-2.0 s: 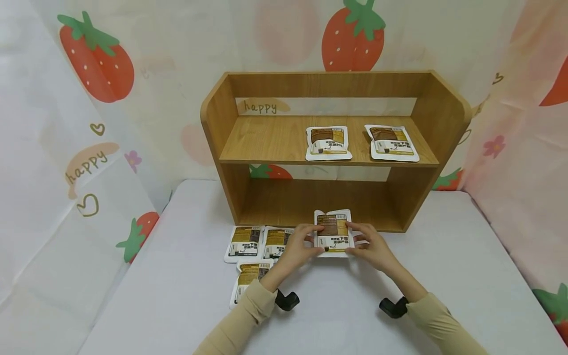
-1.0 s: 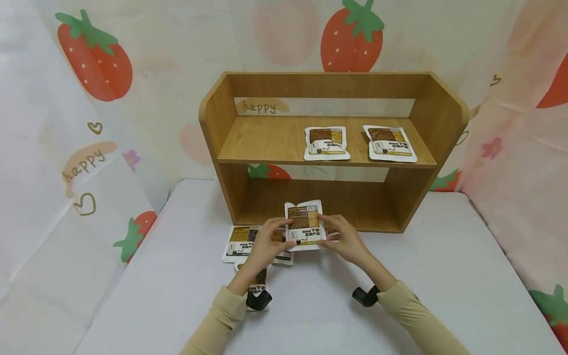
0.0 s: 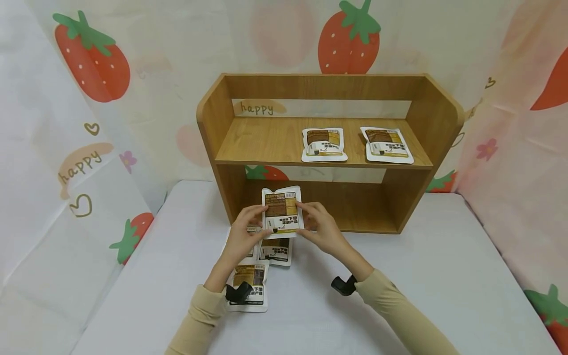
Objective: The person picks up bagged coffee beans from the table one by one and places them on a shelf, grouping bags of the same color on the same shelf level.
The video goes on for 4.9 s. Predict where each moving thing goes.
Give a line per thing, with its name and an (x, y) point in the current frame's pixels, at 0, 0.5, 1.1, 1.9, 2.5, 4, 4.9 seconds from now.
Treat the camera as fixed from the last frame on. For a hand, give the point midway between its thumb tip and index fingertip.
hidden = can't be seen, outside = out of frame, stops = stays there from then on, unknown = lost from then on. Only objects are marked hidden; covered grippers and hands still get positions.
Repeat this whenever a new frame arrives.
white and brown coffee bag: (282, 212) (273, 201) (261, 185) (257, 164) (256, 149) (258, 143) (256, 142)
left hand: (267, 216) (258, 206) (246, 194) (239, 175) (242, 163) (248, 156) (241, 156)
right hand: (292, 215) (285, 204) (274, 190) (269, 175) (269, 164) (264, 158) (267, 156)

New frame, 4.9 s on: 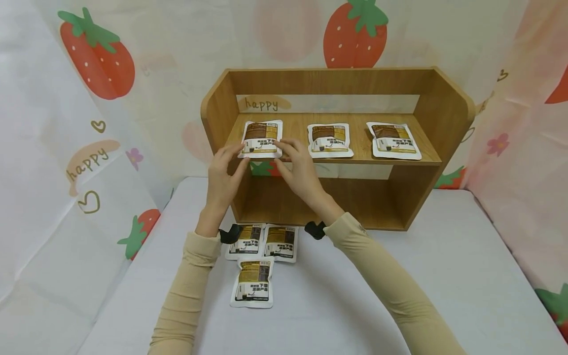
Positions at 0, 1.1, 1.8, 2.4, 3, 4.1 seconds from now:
left hand: (246, 153) (246, 190) (256, 222) (254, 240) (248, 255) (245, 271)
right hand: (272, 153) (270, 187) (270, 215) (270, 237) (270, 260) (265, 273)

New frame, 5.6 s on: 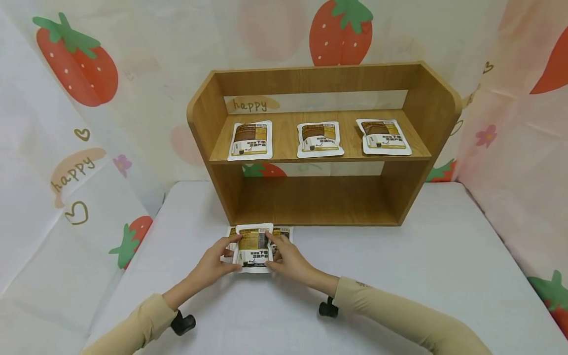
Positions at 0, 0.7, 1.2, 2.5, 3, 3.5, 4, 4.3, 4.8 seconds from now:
white and yellow coffee bag: (254, 248) (260, 226) (261, 218) (263, 207) stops
left hand: (242, 247) (248, 226) (248, 219) (251, 209) (253, 207) (253, 207) (252, 207) (252, 209) (248, 216)
right hand: (264, 243) (269, 226) (269, 219) (272, 209) (274, 208) (273, 209) (275, 209) (272, 211) (271, 217)

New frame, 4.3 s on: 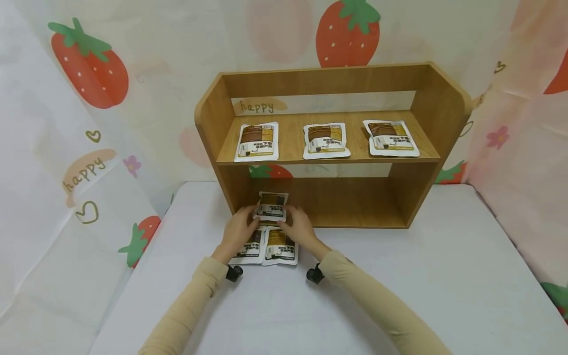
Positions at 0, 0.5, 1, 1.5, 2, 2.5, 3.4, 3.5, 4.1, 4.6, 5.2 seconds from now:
white and yellow coffee bag: (248, 246) (248, 246) (248, 246) (248, 246) (247, 244) (246, 245) (243, 246) (242, 246) (244, 243) (252, 241) (267, 233)
left hand: (257, 210) (254, 217) (250, 225) (241, 231) (237, 237) (236, 242) (231, 241) (230, 240) (230, 242) (240, 240) (253, 234)
right hand: (278, 212) (277, 218) (266, 230) (258, 237) (256, 240) (254, 245) (250, 247) (249, 246) (252, 241) (261, 240) (276, 234)

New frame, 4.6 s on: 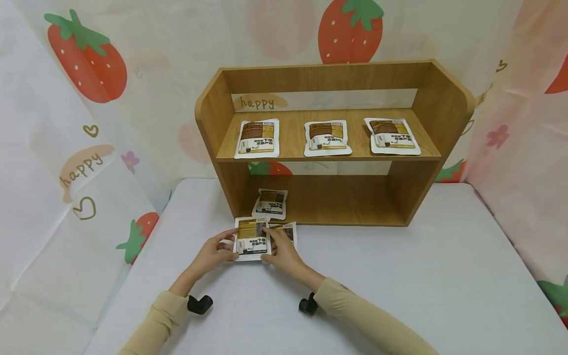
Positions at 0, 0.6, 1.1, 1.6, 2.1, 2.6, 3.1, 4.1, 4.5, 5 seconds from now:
white and yellow coffee bag: (252, 239) (268, 231) (282, 226) (301, 222) (314, 220) (320, 216) (319, 210) stops
left hand: (239, 238) (253, 232) (266, 227) (283, 224) (297, 222) (302, 218) (302, 211) stops
right hand: (261, 237) (275, 232) (289, 228) (306, 225) (319, 224) (326, 221) (325, 216) stops

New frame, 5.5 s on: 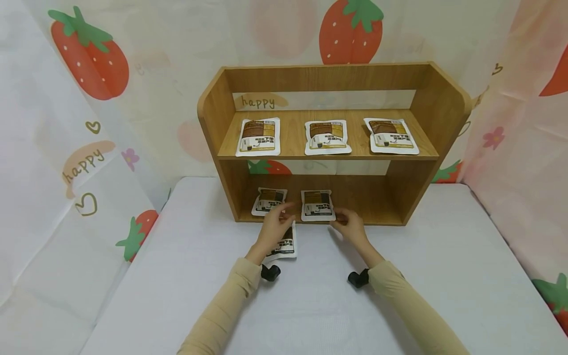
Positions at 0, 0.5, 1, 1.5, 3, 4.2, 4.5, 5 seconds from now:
white and yellow coffee bag: (282, 242) (282, 242) (282, 242) (282, 242) (278, 237) (302, 217) (313, 216) (328, 216)
left hand: (290, 208) (277, 214) (269, 223) (264, 230) (264, 238) (288, 221) (297, 219) (311, 219)
right hand: (326, 214) (325, 215) (309, 223) (295, 229) (287, 237) (312, 220) (321, 219) (335, 219)

